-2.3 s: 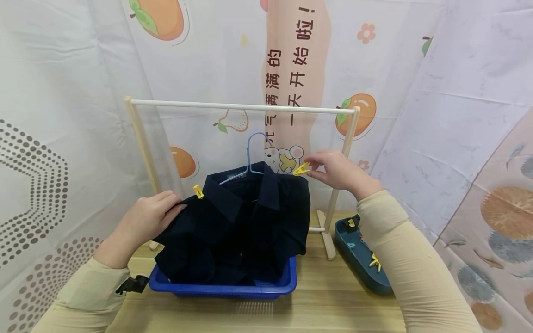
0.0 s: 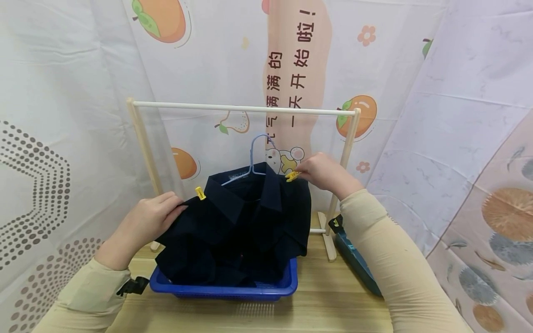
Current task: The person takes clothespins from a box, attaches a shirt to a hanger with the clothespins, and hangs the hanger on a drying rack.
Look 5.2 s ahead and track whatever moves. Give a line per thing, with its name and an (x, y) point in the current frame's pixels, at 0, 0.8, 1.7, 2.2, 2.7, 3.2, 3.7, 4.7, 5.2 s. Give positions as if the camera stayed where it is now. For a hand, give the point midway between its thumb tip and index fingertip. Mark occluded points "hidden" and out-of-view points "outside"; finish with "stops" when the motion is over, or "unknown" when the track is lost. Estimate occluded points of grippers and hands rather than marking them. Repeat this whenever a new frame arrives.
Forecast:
dark navy collared shirt: (235, 228) (235, 230) (235, 230) (235, 230) (234, 229) (234, 229) (232, 227) (226, 226) (223, 226)
light blue wire hanger: (252, 169) (253, 172) (249, 170) (251, 170) (248, 170) (250, 171) (242, 166) (229, 162) (224, 162)
yellow clothespin: (292, 176) (291, 180) (291, 177) (291, 175) (289, 175) (290, 176) (281, 170) (268, 163) (264, 162)
yellow clothespin: (200, 193) (201, 195) (199, 194) (201, 197) (196, 197) (197, 198) (190, 194) (179, 193) (175, 194)
left hand: (178, 210) (178, 212) (182, 210) (184, 217) (179, 217) (179, 216) (172, 214) (163, 212) (157, 213)
right hand: (295, 175) (293, 179) (292, 175) (292, 174) (303, 170) (312, 171) (319, 175) (325, 196) (320, 209)

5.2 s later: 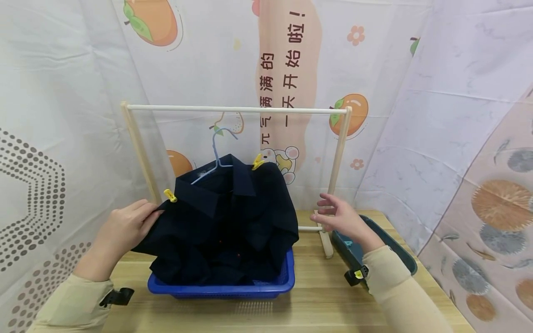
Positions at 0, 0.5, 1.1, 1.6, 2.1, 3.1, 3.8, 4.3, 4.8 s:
dark navy collared shirt: (219, 226) (216, 225) (211, 225) (207, 225) (203, 224) (192, 227) stops
light blue wire hanger: (218, 163) (212, 162) (203, 162) (197, 162) (193, 161) (182, 163) stops
yellow clothespin: (258, 162) (251, 161) (241, 161) (235, 159) (232, 160) (220, 162) stops
yellow clothespin: (170, 195) (165, 196) (156, 197) (151, 198) (147, 197) (136, 198) stops
blue plastic basket: (222, 269) (222, 269) (222, 269) (222, 270) (216, 270) (199, 270) stops
left hand: (153, 214) (149, 214) (140, 214) (134, 217) (131, 216) (121, 215) stops
right hand: (314, 206) (308, 217) (298, 232) (286, 244) (278, 245) (262, 246) (281, 226) (283, 218) (268, 207)

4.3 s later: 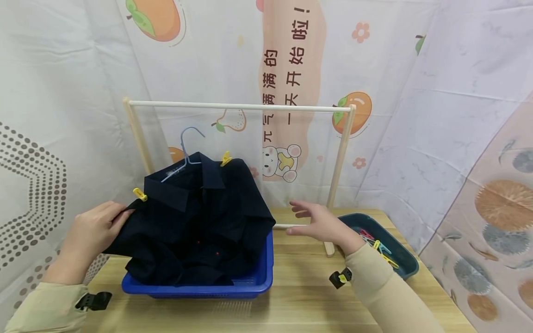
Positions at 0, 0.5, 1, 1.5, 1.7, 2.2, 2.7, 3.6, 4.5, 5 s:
right hand: (286, 217) (271, 205) (252, 204) (237, 209) (230, 212) (218, 220) unknown

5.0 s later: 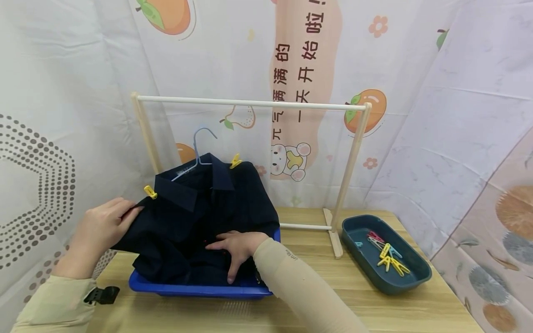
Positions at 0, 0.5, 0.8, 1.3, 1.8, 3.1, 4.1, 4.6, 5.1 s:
light blue wire hanger: (198, 160) (200, 161) (200, 162) (200, 163) (202, 164) (203, 166) stops
yellow clothespin: (236, 161) (236, 163) (238, 164) (238, 165) (239, 167) (239, 169) stops
right hand: (212, 267) (213, 270) (215, 271) (218, 272) (220, 263) (205, 268) (213, 270) (218, 258) (223, 255)

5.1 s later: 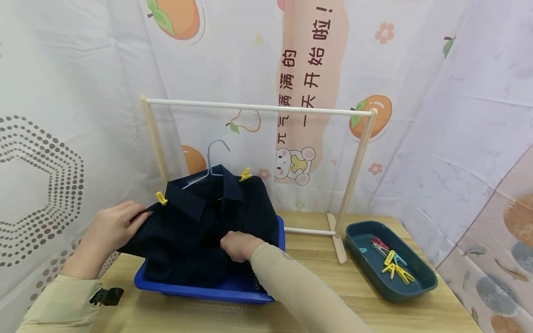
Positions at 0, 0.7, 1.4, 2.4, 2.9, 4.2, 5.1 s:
dark navy collared shirt: (209, 228) (208, 222) (205, 215) (205, 205) (209, 204) (228, 204) (245, 205)
light blue wire hanger: (209, 171) (208, 165) (204, 156) (203, 148) (206, 149) (227, 151) (245, 151)
yellow clothespin: (246, 175) (245, 167) (243, 157) (243, 149) (246, 150) (266, 152) (282, 152)
yellow clothespin: (162, 198) (160, 193) (155, 187) (153, 182) (156, 183) (179, 183) (199, 184)
left hand: (141, 215) (140, 210) (135, 205) (132, 201) (135, 201) (160, 201) (182, 202)
right hand: (227, 257) (231, 244) (229, 226) (230, 207) (233, 208) (254, 209) (275, 208)

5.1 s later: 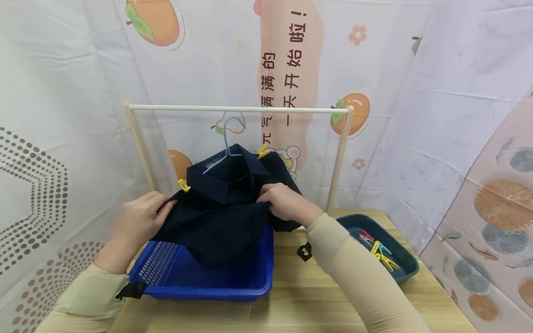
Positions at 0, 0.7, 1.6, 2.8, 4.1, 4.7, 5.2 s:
dark navy collared shirt: (230, 203) (245, 204) (265, 204) (293, 206) (298, 221) (296, 229) (297, 235)
light blue wire hanger: (227, 152) (243, 152) (263, 151) (291, 152) (300, 156) (301, 163) (303, 165)
yellow clothespin: (263, 151) (277, 151) (296, 150) (321, 151) (328, 156) (328, 162) (329, 166)
yellow clothespin: (183, 185) (202, 186) (224, 186) (256, 186) (267, 193) (268, 197) (270, 198)
left hand: (167, 204) (185, 204) (208, 206) (241, 208) (252, 214) (254, 216) (255, 217)
right hand: (260, 205) (276, 207) (299, 203) (335, 199) (319, 232) (309, 248) (307, 252)

